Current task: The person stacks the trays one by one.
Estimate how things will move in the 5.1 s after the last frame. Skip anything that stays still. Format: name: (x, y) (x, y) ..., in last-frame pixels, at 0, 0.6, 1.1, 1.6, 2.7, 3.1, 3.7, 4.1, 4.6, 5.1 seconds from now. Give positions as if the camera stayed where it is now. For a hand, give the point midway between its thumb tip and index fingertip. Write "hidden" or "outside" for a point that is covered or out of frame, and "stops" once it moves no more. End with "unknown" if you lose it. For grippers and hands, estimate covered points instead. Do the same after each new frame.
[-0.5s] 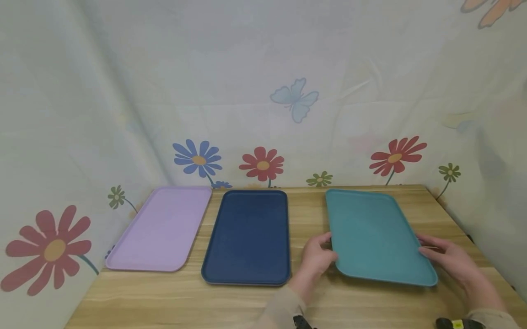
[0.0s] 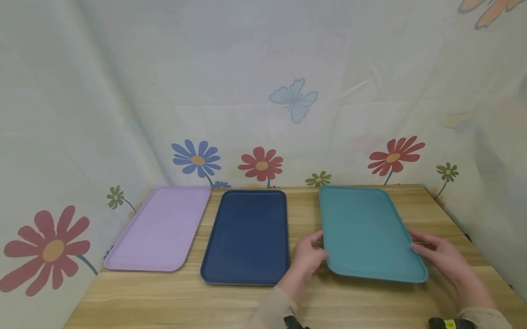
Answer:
teal tray: (367, 230) (356, 224) (342, 222) (325, 222) (295, 223) (284, 224) (269, 224) (261, 224) (253, 227) (249, 229)
left hand: (318, 241) (306, 237) (292, 236) (277, 235) (248, 238) (237, 239) (222, 239) (213, 240) (206, 241) (202, 242)
right hand: (399, 234) (390, 228) (376, 226) (359, 226) (329, 227) (317, 227) (303, 228) (295, 229) (286, 232) (282, 232)

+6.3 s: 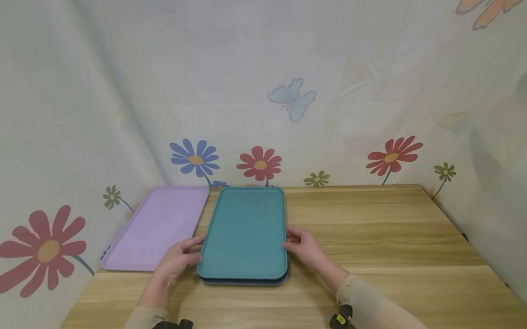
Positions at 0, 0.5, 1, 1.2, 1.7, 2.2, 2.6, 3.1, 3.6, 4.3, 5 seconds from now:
left hand: (201, 245) (200, 246) (201, 246) (201, 247) (202, 248) (201, 244) (196, 236) (186, 230) (171, 226) (154, 228) (136, 233)
right hand: (279, 234) (279, 235) (279, 236) (280, 236) (280, 237) (280, 235) (276, 226) (258, 227) (238, 237) (216, 244) (191, 254)

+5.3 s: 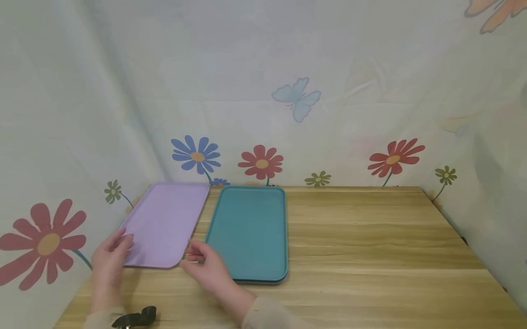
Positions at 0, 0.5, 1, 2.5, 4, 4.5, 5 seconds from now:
lavender tray: (161, 222) (161, 222) (161, 222) (160, 222) (156, 224) (151, 228) (150, 229)
left hand: (127, 231) (114, 235) (106, 237) (106, 238) (111, 234) (108, 238) (102, 240)
right hand: (183, 250) (173, 249) (166, 251) (170, 247) stops

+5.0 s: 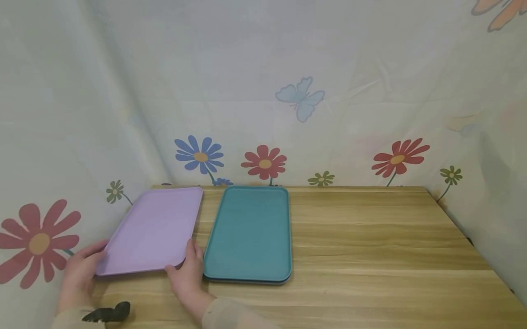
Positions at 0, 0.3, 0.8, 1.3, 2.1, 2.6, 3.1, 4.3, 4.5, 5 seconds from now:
lavender tray: (154, 229) (153, 229) (153, 230) (153, 225) (170, 216) (188, 213) (201, 212) (222, 211) (226, 212) (238, 213)
left hand: (106, 240) (104, 239) (106, 240) (105, 239) (120, 231) (140, 226) (154, 222) (175, 222) (180, 222) (191, 225)
right hand: (176, 249) (174, 249) (176, 247) (179, 245) (199, 240) (217, 238) (230, 237) (252, 235) (256, 235) (270, 237)

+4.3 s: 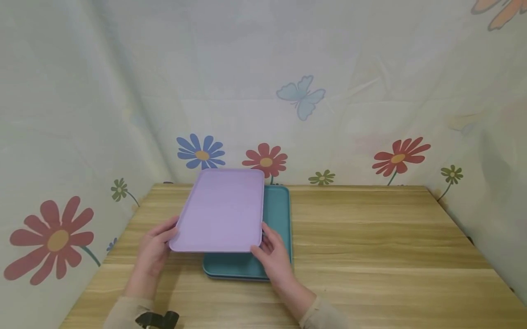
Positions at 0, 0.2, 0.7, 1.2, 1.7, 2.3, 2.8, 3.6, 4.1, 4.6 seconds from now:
lavender tray: (223, 208) (227, 210) (239, 211) (247, 214) (250, 218) (251, 221) (253, 222) (252, 224) stops
left hand: (177, 219) (181, 219) (192, 222) (200, 225) (204, 229) (205, 232) (207, 234) (206, 237) stops
right hand: (252, 232) (257, 232) (270, 235) (279, 238) (283, 240) (284, 244) (286, 243) (285, 245) stops

